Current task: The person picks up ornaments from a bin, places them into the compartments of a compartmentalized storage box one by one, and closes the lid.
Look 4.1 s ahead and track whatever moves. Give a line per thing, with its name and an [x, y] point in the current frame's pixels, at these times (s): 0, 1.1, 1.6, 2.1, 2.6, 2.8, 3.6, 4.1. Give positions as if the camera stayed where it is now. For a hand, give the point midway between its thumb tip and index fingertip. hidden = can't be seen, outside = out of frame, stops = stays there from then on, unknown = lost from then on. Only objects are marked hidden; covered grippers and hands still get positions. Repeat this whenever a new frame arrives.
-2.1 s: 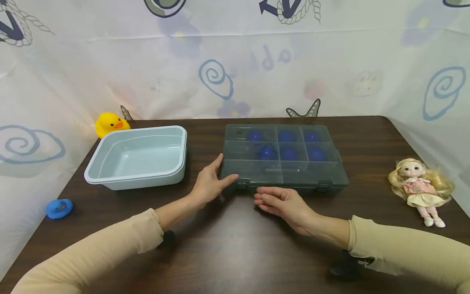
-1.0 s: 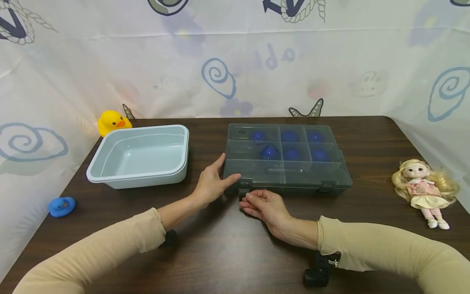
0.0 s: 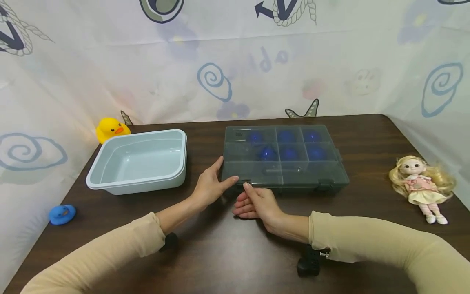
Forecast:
left hand: [223, 166] [311, 174] stops
right hand: [235, 192] [314, 196] [318, 194] [319, 193] [320, 194] [320, 194] [319, 195] [318, 189]

